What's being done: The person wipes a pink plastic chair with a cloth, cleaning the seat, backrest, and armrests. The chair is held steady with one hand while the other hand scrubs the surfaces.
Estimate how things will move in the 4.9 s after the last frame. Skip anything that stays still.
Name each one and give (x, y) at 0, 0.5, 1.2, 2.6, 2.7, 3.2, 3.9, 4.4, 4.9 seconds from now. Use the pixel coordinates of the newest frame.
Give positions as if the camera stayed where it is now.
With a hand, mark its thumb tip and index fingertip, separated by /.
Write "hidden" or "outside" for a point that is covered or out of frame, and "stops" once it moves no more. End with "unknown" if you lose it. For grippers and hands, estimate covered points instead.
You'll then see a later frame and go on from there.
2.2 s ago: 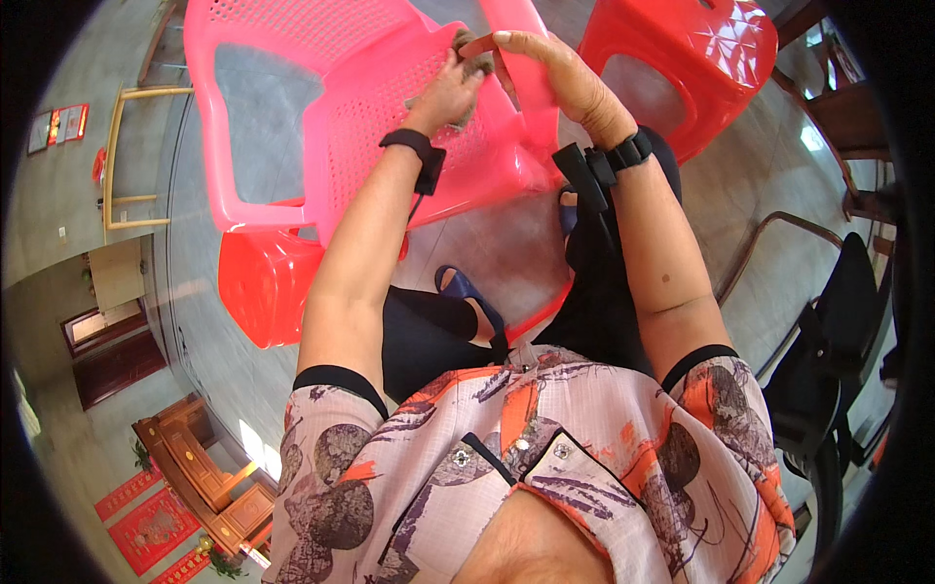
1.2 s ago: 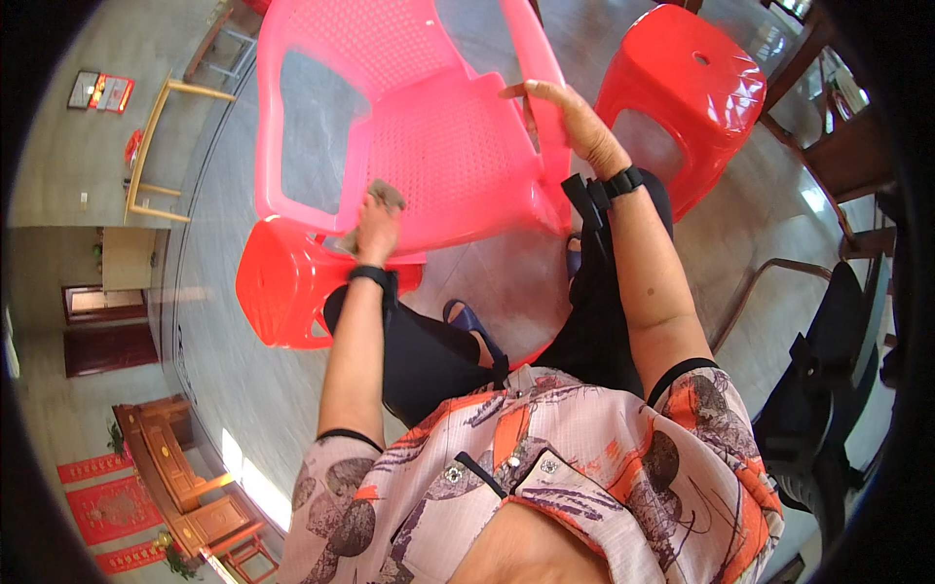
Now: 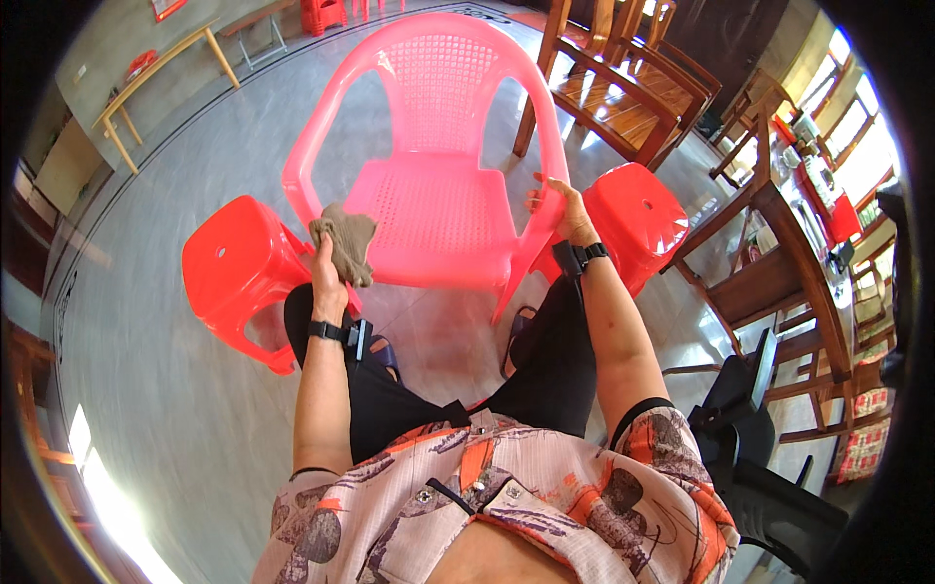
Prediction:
pink plastic armchair: (431, 178) (444, 174) (459, 158) (465, 151) (467, 153) (459, 159) (455, 172) (451, 178) (441, 180)
brown cleaning cloth: (346, 241) (427, 120) (549, 134) (388, 27) (376, 31) (311, 92) (275, 163) (274, 165) (270, 198)
left hand: (323, 230)/(336, 223) (419, 112)/(435, 110) (544, 145)/(549, 124) (394, 35)/(376, 15) (383, 38)/(365, 18) (325, 95)/(300, 76) (284, 171)/(265, 152) (287, 174)/(252, 167) (295, 208)/(259, 200)

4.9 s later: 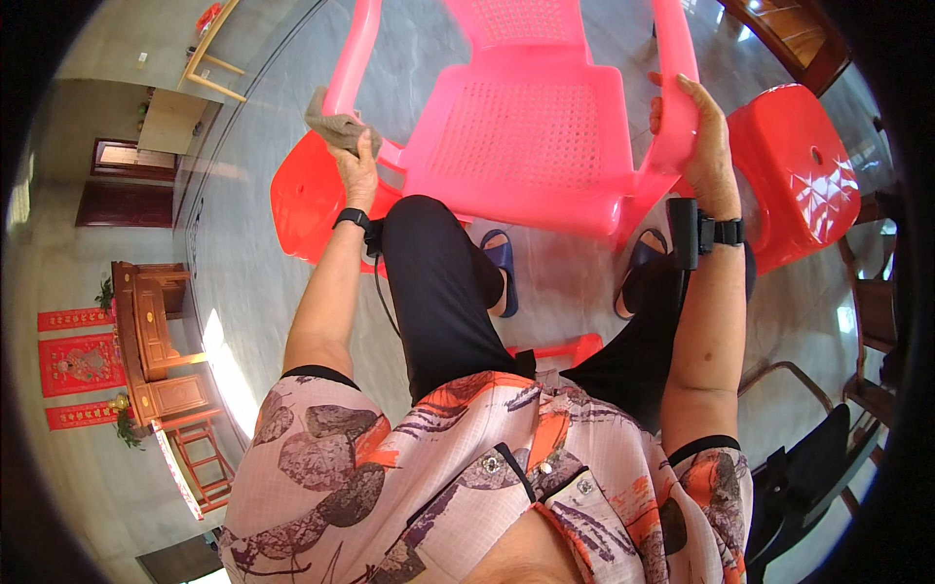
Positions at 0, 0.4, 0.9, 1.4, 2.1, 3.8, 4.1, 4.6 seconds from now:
pink plastic armchair: (526, 88) (515, 77) (521, 72) (531, 59) (534, 53) (568, 53) stops
brown cleaning cloth: (340, 126) (386, 161) (385, 121) outside (454, 6) outside outside (558, 51)
left hand: (367, 132)/(332, 127) (402, 158)/(406, 171) (392, 129)/(392, 125) outside (461, 29)/(465, 6) outside (552, 27)/outside (562, 74)/(567, 63)
right hand: (680, 78)/(652, 80) (683, 81)/(652, 79) (677, 82)/(647, 81) (664, 82)/(658, 87) (661, 88)/(656, 94) (646, 86)/(638, 93) stops

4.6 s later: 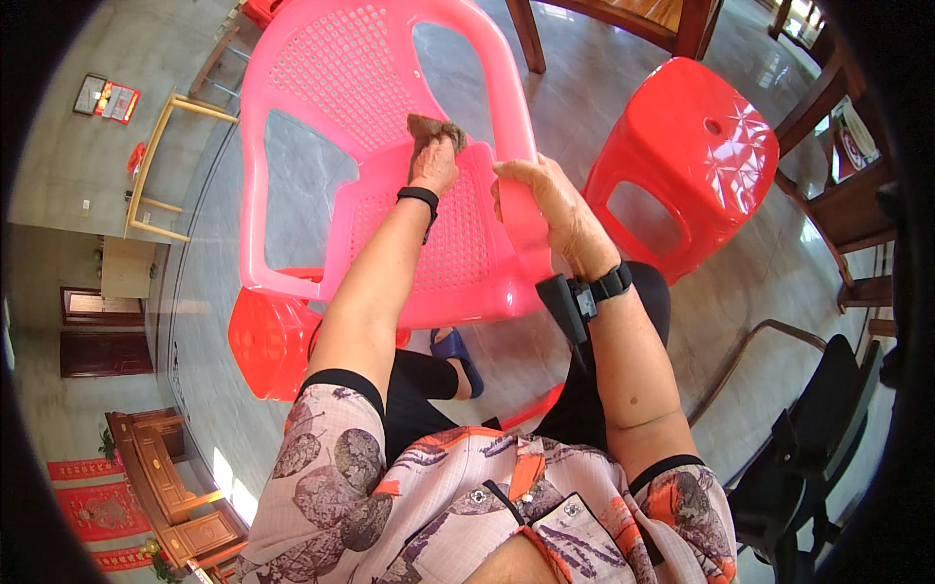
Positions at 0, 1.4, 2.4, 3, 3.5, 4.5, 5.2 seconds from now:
brown cleaning cloth: (434, 137) (388, 87) (318, 24) (403, 154) (270, 71) (405, 157) (284, 67)
left hand: (444, 159)/(446, 145) (403, 116)/(390, 81) (340, 46)/(326, 4) (409, 169)/(416, 134) (284, 78)/(270, 61) (398, 163)/(406, 144) (313, 80)/(296, 50)
right hand: (497, 165)/(497, 171) (495, 170)/(497, 179) (497, 171)/(498, 180) (494, 171)/(494, 177) (496, 167)/(484, 172) (497, 173)/(481, 160) (505, 180)/(484, 168)

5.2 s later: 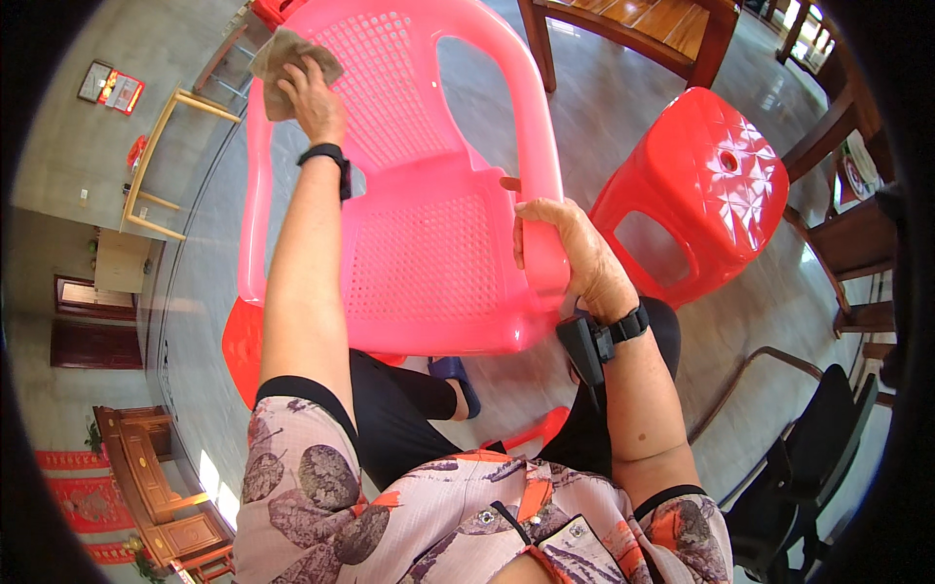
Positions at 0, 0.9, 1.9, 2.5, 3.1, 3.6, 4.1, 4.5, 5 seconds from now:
pink plastic armchair: (418, 190) (417, 196) (429, 193) (423, 223) (415, 241) (420, 233) (406, 265) (416, 237) (417, 234)
brown cleaning cloth: (294, 70) (319, 137) (384, 173) (482, 182) (492, 307) (472, 308) (504, 299) (386, 297) (506, 289)
left hand: (324, 86)/(308, 53) (289, 135)/(301, 131) (402, 180)/(404, 164) (482, 212)/(503, 186) (483, 347)/(510, 322) (423, 284)/(413, 265) (532, 323)/(526, 283) (380, 306)/(381, 283) (520, 304)/(523, 275)
right hand: (527, 211)/(503, 195) (519, 205)/(502, 189) (511, 246)/(502, 205) (524, 187)/(508, 173) (538, 183)/(520, 174) (535, 179)/(518, 171) (534, 238)/(527, 190) (538, 182)/(519, 174) (535, 179)/(520, 170)

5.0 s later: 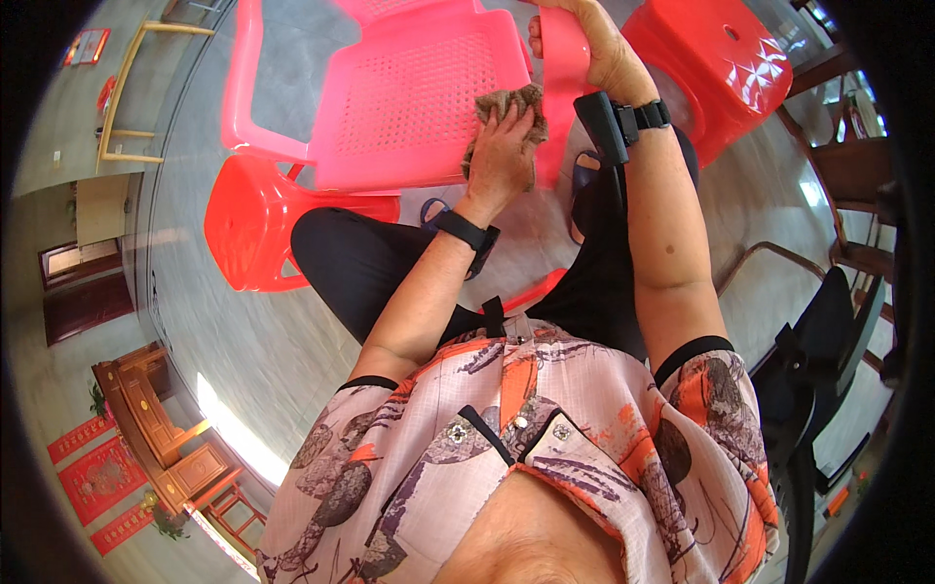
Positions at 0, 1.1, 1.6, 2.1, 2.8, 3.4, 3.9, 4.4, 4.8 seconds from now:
pink plastic armchair: (418, 50) (418, 41) (418, 37) (406, 40) (403, 35) (410, 30) (407, 44) stops
brown cleaning cloth: (508, 120) (481, 92) (409, 75) (416, 71) (448, 44) (466, 30) (506, 97) (505, 103) (483, 48)
left hand: (523, 137)/(526, 109) (474, 113)/(480, 92) (405, 84)/(415, 71) (404, 79)/(405, 69) (434, 64)/(444, 39) (454, 51)/(474, 18) (465, 104)/(509, 86) (479, 120)/(508, 83) (463, 67)/(482, 32)

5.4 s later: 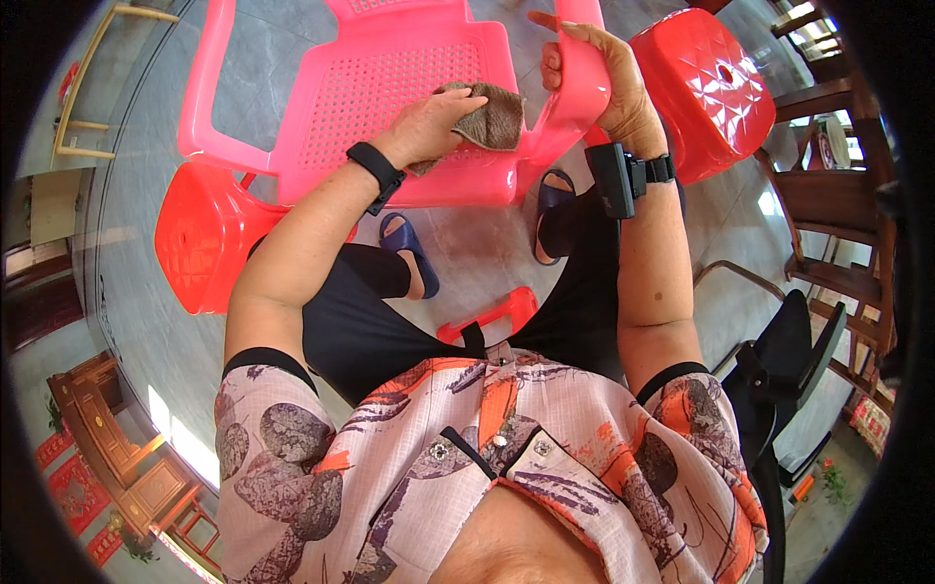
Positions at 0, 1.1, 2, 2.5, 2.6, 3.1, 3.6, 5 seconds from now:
brown cleaning cloth: (479, 117) (404, 108) (438, 125) (471, 93) (465, 113) (438, 156) (450, 85) (395, 100)
left hand: (454, 120)/(489, 95) (369, 96)/(390, 77) (433, 136)/(452, 129) (465, 94)/(476, 86) (466, 108)/(477, 102) (436, 153)/(456, 144) (448, 86)/(455, 67) (452, 105)/(443, 107)

